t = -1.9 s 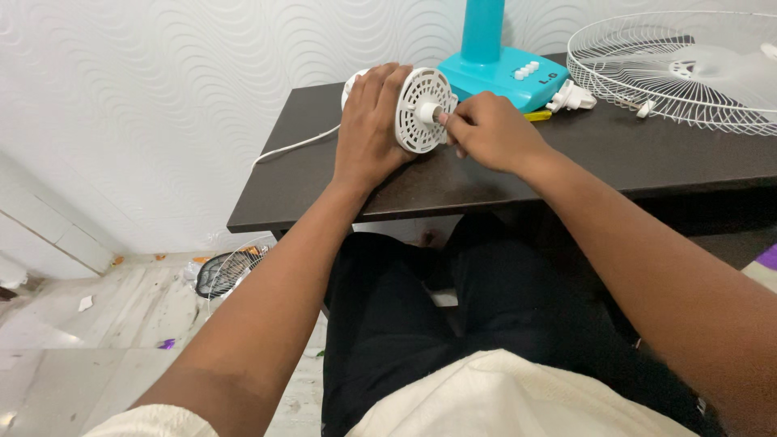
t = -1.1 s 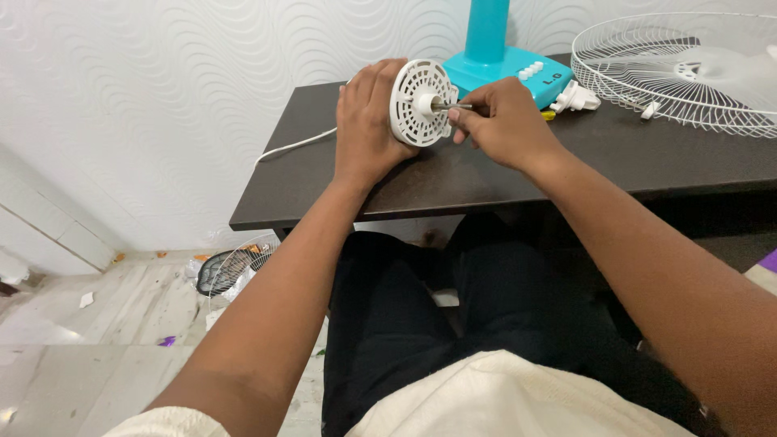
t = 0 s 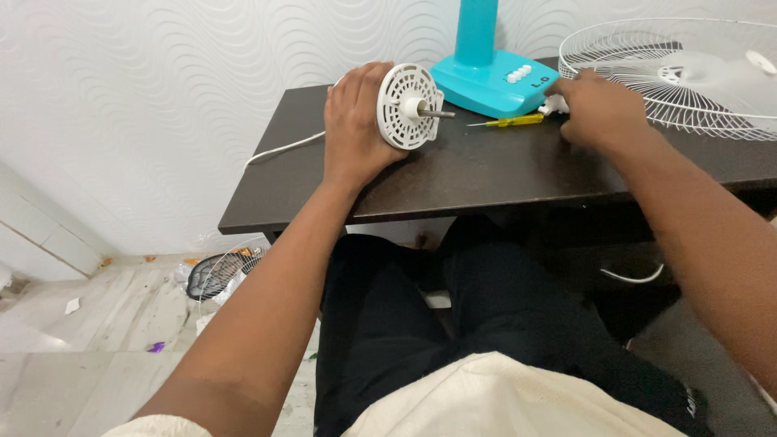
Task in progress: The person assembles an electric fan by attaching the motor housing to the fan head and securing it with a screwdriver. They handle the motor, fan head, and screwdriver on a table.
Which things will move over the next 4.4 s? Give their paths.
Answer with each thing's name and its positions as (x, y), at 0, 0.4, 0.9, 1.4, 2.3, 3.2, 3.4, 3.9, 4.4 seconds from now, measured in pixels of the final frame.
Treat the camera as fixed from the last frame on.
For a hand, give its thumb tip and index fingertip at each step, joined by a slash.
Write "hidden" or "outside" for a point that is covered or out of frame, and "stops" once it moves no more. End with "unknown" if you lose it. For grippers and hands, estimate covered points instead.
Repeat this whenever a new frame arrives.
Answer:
white fan motor housing: (393, 106) (394, 106) (391, 102) (387, 96) (394, 101) (369, 93) (370, 93) (371, 94) (376, 93)
white plastic neck bracket: (556, 104) (567, 99) (516, 135) (523, 134) (498, 102) (477, 74) (473, 69) (473, 70) (466, 79)
left hand: (419, 137)/(390, 64) (418, 138)/(390, 65) (417, 134)/(381, 63) (415, 126)/(364, 55) (426, 136)/(376, 57) (397, 102)/(340, 62) (398, 104)/(337, 62) (400, 105)/(339, 61) (407, 114)/(346, 57)
right hand: (573, 127)/(556, 93) (559, 108)/(569, 90) (500, 161)/(504, 109) (497, 149)/(517, 112) (502, 112)/(497, 79) (482, 73)/(481, 53) (477, 67)/(474, 49) (478, 67)/(476, 48) (473, 80)/(478, 57)

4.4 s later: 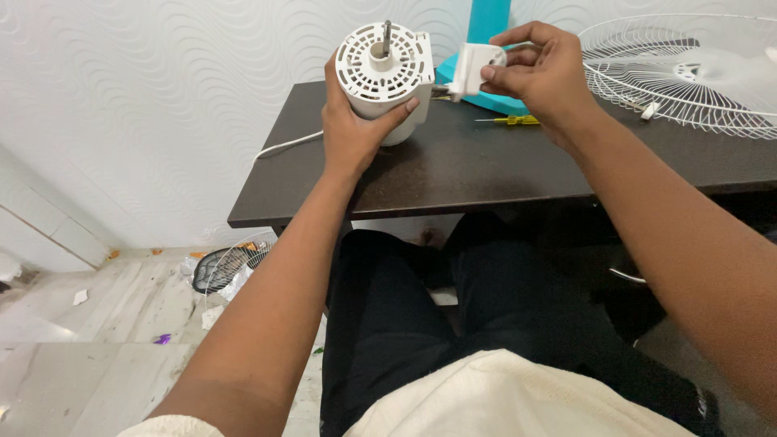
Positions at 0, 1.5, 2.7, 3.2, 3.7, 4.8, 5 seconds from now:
white fan motor housing: (385, 83) (381, 85) (382, 93) (384, 93) (361, 86) (356, 89) (352, 87)
white plastic neck bracket: (477, 69) (446, 84) (444, 92) (445, 93) (412, 61) stops
turquoise fan base with stand: (495, 42) (495, 42) (495, 42) (495, 42) (495, 42) (477, 72) (485, 69)
left hand: (416, 105)/(355, 45) (408, 99)/(354, 48) (392, 85)/(356, 60) (410, 103)/(357, 60) (372, 76)/(332, 65) (369, 78)/(325, 67) (366, 77)/(319, 67)
right hand: (484, 72)/(490, 47) (464, 86)/(459, 83) (449, 105)/(446, 111) (449, 106)/(447, 112) (468, 78)/(461, 74) (454, 25)/outside (456, 19)/outside

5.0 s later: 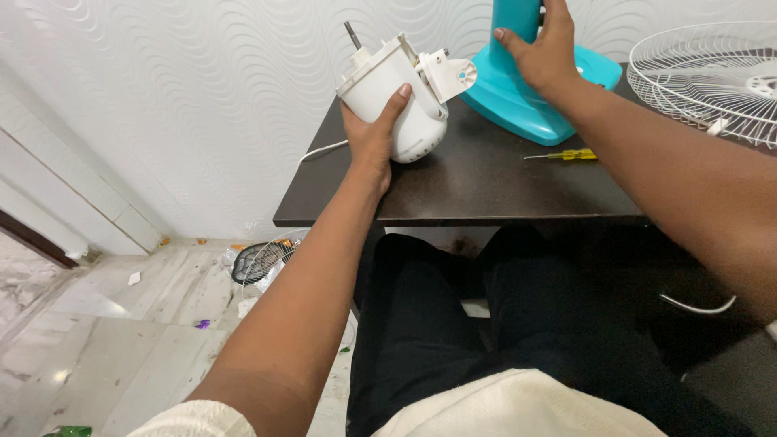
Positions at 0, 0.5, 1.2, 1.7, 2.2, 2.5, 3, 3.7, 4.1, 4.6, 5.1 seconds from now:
white fan motor housing: (392, 100) (349, 98) (337, 106) (348, 108) (372, 102) (378, 97) (390, 100) (366, 97) (377, 98) (389, 131) (382, 135)
white plastic neck bracket: (447, 75) (401, 74) (394, 92) (406, 100) (434, 110) (438, 107) (447, 125) (442, 117) (434, 118) stops
turquoise fan base with stand: (528, 85) (563, 47) (545, 73) (548, 71) (548, 61) (550, 62) (561, 61) stops
left hand: (406, 91)/(361, 79) (371, 92)/(309, 86) (369, 105)/(292, 83) (381, 112)/(307, 81) (404, 136)/(331, 68) (405, 139)/(339, 62) (406, 151)/(354, 69) (393, 138)/(334, 70) (403, 142)/(345, 69) (390, 161)/(367, 84) (367, 93)/(382, 69)
right hand: (499, 33)/outside (487, 63)/(487, 18) (492, 110)/(462, 86) (473, 123)/(450, 79) (464, 133)/(449, 96) (466, 131)/(450, 97) (471, 126)/(457, 92) (465, 137)/(454, 102) (440, 130)/(444, 107) (449, 126)/(456, 113) (449, 122)/(452, 110)

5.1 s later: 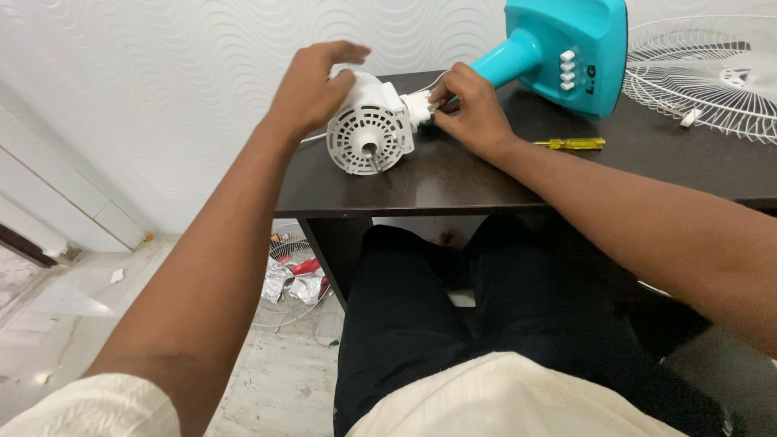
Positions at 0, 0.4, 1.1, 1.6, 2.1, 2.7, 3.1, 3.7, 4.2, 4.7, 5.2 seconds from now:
white plastic neck bracket: (419, 108) (416, 102) (411, 98) (409, 92) (407, 94) (407, 95) (405, 94) (409, 103) stops
left hand: (352, 82)/(367, 58) (406, 129)/(396, 101) (408, 124)/(388, 94) (405, 119)/(390, 92) (402, 122)/(389, 96) (402, 122)/(394, 70) (401, 124)/(395, 66) (408, 123)/(397, 63) (404, 117)/(396, 75) stops
right hand: (434, 112)/(437, 100) (427, 112)/(429, 98) (444, 72)/(456, 80) (471, 50)/(469, 66) (461, 54)/(465, 67) (459, 56)/(457, 69) (459, 56)/(460, 67) (448, 61)/(448, 69) (447, 64)/(450, 72) (450, 59)/(450, 70) (455, 55)/(446, 70)

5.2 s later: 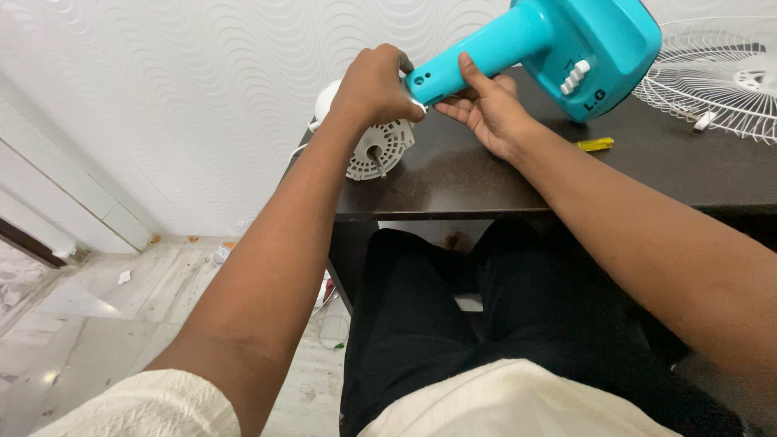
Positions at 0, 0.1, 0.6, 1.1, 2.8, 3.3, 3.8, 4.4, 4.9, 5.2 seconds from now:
white plastic neck bracket: (414, 102) (414, 103) (410, 98) (410, 98) (408, 98) (399, 104) stops
turquoise fan base with stand: (552, 38) (552, 39) (553, 39) (553, 39) (561, 38) (554, 44) (557, 44) (531, 49) (555, 49) (549, 48)
small metal screw: hidden hidden hidden hidden hidden hidden hidden (490, 24) (424, 74) (419, 80)
left hand: (414, 119)/(406, 75) (415, 120)/(409, 65) (415, 120)/(414, 73) (412, 118)/(414, 84) (416, 119)/(418, 84) (406, 126)/(408, 89) (409, 129)/(411, 90) (409, 123)/(410, 86) (407, 124)/(408, 80) (409, 125)/(398, 56)
right hand: (464, 55)/(454, 69) (465, 54)/(452, 69) (465, 54)/(455, 68) (465, 54)/(455, 68) (694, 124)/(687, 119) unknown

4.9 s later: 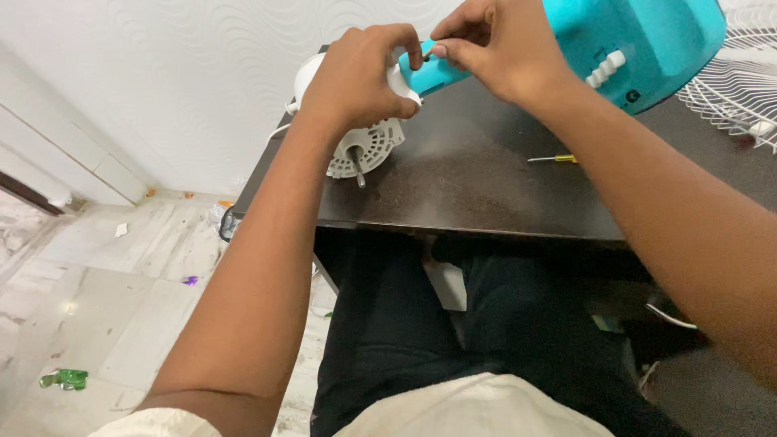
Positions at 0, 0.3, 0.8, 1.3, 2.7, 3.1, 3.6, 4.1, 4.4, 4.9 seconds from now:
white plastic neck bracket: (402, 86) (401, 85) (402, 86) (400, 84) (406, 81) (405, 80) (408, 75) (415, 73) hidden hidden
small metal screw: (430, 53) (424, 61) (416, 58) (414, 63) (414, 63) hidden hidden hidden hidden hidden
left hand: (407, 112)/(411, 61) (409, 114)/(400, 31) (408, 111)/(399, 30) (409, 109)/(396, 28) (412, 104)/(401, 43) (409, 102)/(408, 57) (411, 100)/(411, 56) (420, 100)/(422, 57) (417, 100)/(417, 57) (420, 99)/(412, 54)
right hand: (438, 50)/(441, 38) (430, 51)/(430, 39) (414, 69)/(416, 57) (455, 59)/(465, 81) (467, 31)/(455, 48) (496, 68)/(492, 78) (759, 124)/outside (744, 133)/outside (755, 133)/outside (764, 133)/outside

